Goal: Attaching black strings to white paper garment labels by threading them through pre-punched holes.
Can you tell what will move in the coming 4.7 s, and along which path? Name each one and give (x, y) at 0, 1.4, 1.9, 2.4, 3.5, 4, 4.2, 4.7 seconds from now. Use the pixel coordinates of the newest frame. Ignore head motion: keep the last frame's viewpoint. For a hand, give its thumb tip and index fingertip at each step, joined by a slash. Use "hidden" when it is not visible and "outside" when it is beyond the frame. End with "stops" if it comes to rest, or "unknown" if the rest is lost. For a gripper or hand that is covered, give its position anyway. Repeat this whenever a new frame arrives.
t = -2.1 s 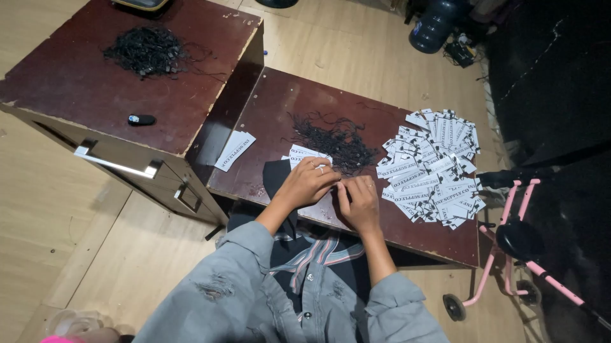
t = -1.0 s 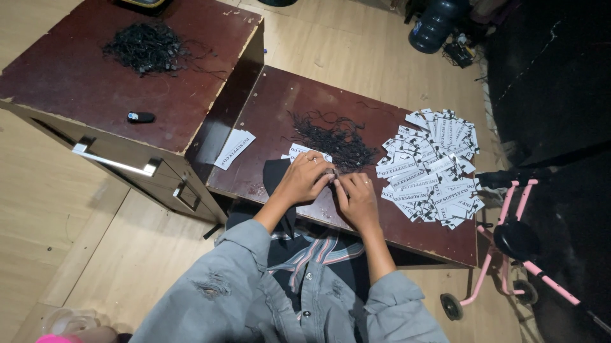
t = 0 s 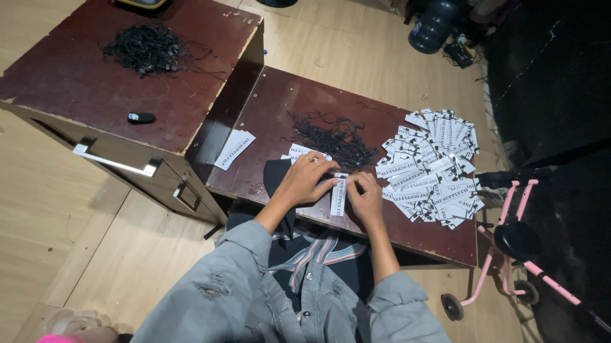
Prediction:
white paper garment label: (338, 196) (333, 192) (330, 179) (367, 164) (403, 178) hidden hidden hidden
left hand: (336, 179)/(337, 168) (330, 174)/(330, 171) (324, 163)/(324, 160) (322, 164)/(323, 156) (322, 180)/(321, 164) (321, 176)/(319, 162) (320, 178)/(321, 162) (328, 181)/(332, 160)
right hand: (347, 178)/(345, 184) (335, 186)/(343, 195) (335, 183)/(340, 187) (373, 171)/(371, 172) (415, 185)/(405, 186) (360, 176)/(361, 179) (354, 183)/(354, 178) (349, 182)/(351, 181)

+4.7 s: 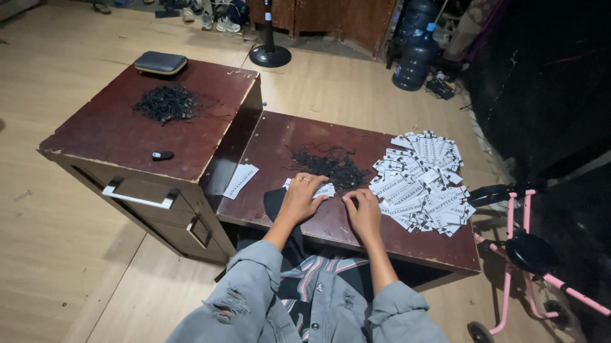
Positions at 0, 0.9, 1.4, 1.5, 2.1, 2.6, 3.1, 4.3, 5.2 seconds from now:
white paper garment label: hidden (321, 183) (315, 177) (321, 179) (326, 185) (319, 180) (308, 173) (332, 193) (332, 196)
thin black string: hidden hidden hidden hidden (339, 194) (363, 188) (363, 185) (336, 197) (343, 198)
left hand: (325, 197)/(327, 178) (319, 190)/(322, 182) (316, 186)/(313, 161) (318, 188)/(320, 168) (318, 191)/(322, 185) (313, 186)/(316, 182) (304, 181)/(305, 179) (324, 197)/(326, 194) (323, 196)/(324, 196)
right hand: (345, 198)/(347, 198) (358, 189)/(357, 193) (354, 190)/(358, 193) (349, 192)/(353, 192) (340, 197)/(338, 197) (367, 188)/(365, 188) (368, 190)/(366, 186) (334, 203)/(336, 202) (350, 191)/(347, 192)

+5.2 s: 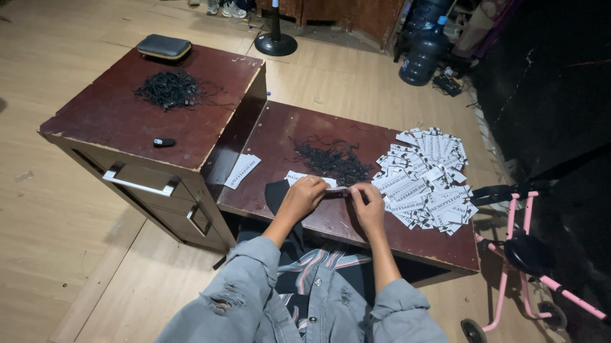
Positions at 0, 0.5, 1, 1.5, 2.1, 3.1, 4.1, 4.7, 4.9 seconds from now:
right hand: (354, 186)/(350, 187) (336, 197)/(336, 195) (340, 197)/(338, 196) (350, 193)/(350, 192) (348, 194)/(348, 192) (346, 194)/(347, 193) (344, 193)/(348, 193) (343, 193)/(341, 190) (342, 193)/(346, 192)

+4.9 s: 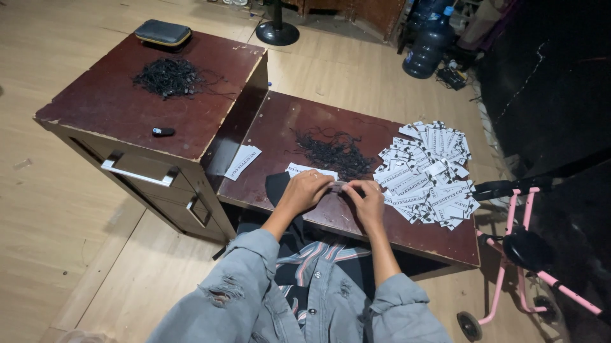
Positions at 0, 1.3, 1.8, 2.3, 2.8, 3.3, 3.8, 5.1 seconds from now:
white paper garment label: (337, 187) (335, 182) (335, 182) (335, 184) (338, 187) (329, 172) (336, 179) (334, 184)
left hand: (330, 184)/(334, 181) (329, 180)/(331, 178) (329, 181)/(331, 177) (329, 184)/(331, 179) (331, 186)/(332, 185) (323, 173)/(322, 173) (329, 178)/(332, 173) (329, 182)/(328, 180)
right hand: (344, 187)/(348, 186) (337, 192)/(346, 183) (350, 191)/(346, 182) (343, 190)/(342, 187) (342, 193)/(338, 184) (337, 194)/(334, 191) (344, 189)/(340, 191) (338, 193)/(340, 195)

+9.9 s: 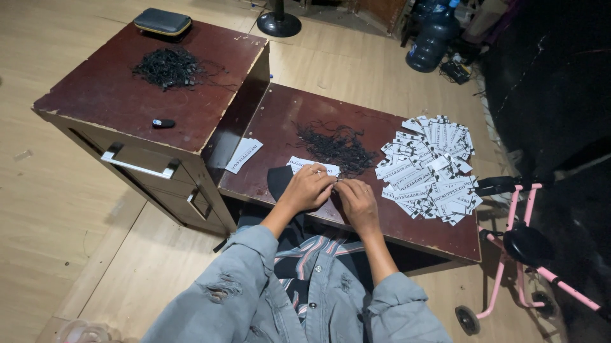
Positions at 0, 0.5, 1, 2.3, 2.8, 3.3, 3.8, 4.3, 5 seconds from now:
white paper garment label: (337, 181) (338, 185) (340, 185) (336, 188) (338, 184) (339, 203) (336, 209) (332, 206) (328, 206)
right hand: (338, 187)/(335, 184) (339, 187)/(337, 185) (343, 186)/(342, 185) (341, 187)/(342, 187) (346, 185)/(346, 183) (349, 184)/(348, 181) (341, 188)/(340, 184) (339, 187)/(341, 183) (337, 188)/(335, 180)

